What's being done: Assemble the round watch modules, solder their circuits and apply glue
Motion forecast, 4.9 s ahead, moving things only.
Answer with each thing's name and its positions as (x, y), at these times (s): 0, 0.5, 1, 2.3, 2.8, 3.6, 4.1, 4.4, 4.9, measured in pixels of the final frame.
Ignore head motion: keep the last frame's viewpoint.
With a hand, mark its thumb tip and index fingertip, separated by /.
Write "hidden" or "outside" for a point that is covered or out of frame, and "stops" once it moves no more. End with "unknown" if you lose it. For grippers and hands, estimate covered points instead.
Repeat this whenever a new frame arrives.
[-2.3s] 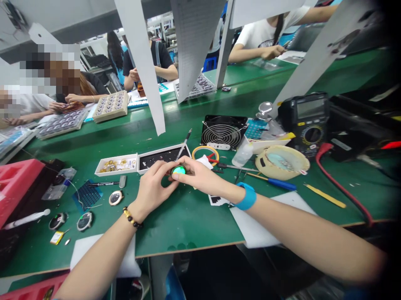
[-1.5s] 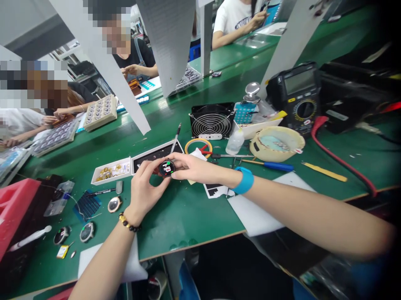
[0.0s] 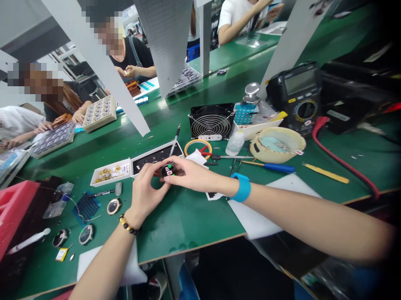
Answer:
round black smartwatch module: (169, 171) (169, 172) (169, 172) (169, 174) (169, 174) (167, 174) (153, 194) (148, 240) (143, 239)
left hand: (166, 178)/(168, 163) (166, 178)/(168, 163) (165, 180)/(168, 164) (166, 181)/(168, 165) (165, 181)/(168, 164) (168, 180)/(167, 163) (148, 213)/(166, 184) (123, 287)/(160, 241) (120, 249)/(161, 244)
right hand: (165, 180)/(159, 168) (165, 180)/(159, 168) (165, 181)/(159, 170) (162, 180)/(159, 171) (162, 181)/(159, 170) (162, 168)/(158, 169) (173, 144)/(158, 161) (168, 150)/(157, 167) (164, 156)/(156, 174)

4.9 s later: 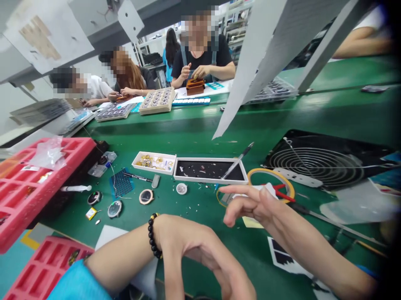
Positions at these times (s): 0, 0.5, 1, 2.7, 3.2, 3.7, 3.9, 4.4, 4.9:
round black smartwatch module: (205, 294) (198, 289) (191, 284) hidden hidden (232, 201) (222, 189) (224, 189) (236, 196)
left hand: (172, 287)/outside (164, 298)/outside (163, 297)/(218, 278) unknown
right hand: (253, 183)/(218, 194) (254, 189)/(219, 198) (260, 187)/(227, 195) (262, 198)/(225, 207) unknown

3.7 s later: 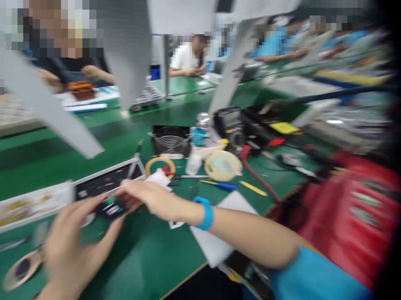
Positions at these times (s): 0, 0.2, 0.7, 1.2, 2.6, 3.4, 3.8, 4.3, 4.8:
round black smartwatch module: (113, 208) (103, 201) (105, 200) (107, 203) (112, 205) (114, 200) stops
left hand: (124, 205)/(116, 188) (107, 209)/(99, 190) (112, 206)/(103, 186) (111, 212)/(103, 188) (98, 212)/(105, 192) (97, 217)/(106, 193) (95, 216)/(104, 192) stops
right hand: (114, 183)/(104, 203) (107, 194)/(105, 204) (107, 192)/(112, 201) (106, 208)/(112, 198) (112, 186)/(104, 201) (114, 183)/(116, 195) stops

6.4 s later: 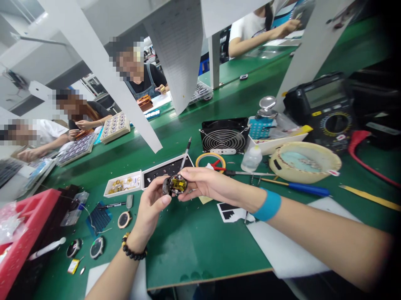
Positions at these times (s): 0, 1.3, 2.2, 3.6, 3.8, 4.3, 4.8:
round black smartwatch module: (177, 184) (173, 186) (172, 186) (171, 189) (169, 191) stops
left hand: (169, 195)/(171, 179) (176, 195)/(169, 176) (175, 194)/(169, 180) (163, 192)/(156, 173) (162, 198)/(154, 183) (177, 199)/(168, 182) (181, 202)/(171, 183)
right hand: (178, 173)/(178, 182) (174, 188)/(174, 183) (174, 196)/(172, 181) (173, 187)/(173, 190) (171, 191)/(172, 194) (171, 188)/(171, 192) (173, 190)/(170, 190)

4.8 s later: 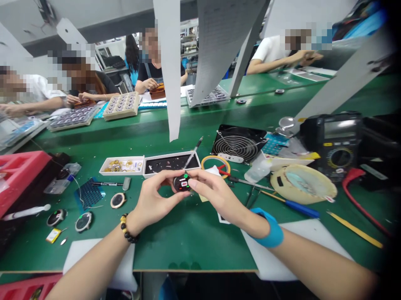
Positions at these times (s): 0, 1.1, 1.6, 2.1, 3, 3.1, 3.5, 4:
round black smartwatch module: (182, 183) (191, 200) (209, 208) (208, 210) (190, 195) (190, 193) (185, 184) (183, 182)
left hand: (189, 193)/(183, 173) (196, 219)/(193, 188) unknown
right hand: (187, 180)/(180, 180) (207, 186)/(198, 200) (234, 210)/(196, 212) (223, 212)/(199, 213) (191, 195)/(190, 193) (192, 191)/(190, 190) (197, 175)/(185, 183) (195, 174)/(183, 180)

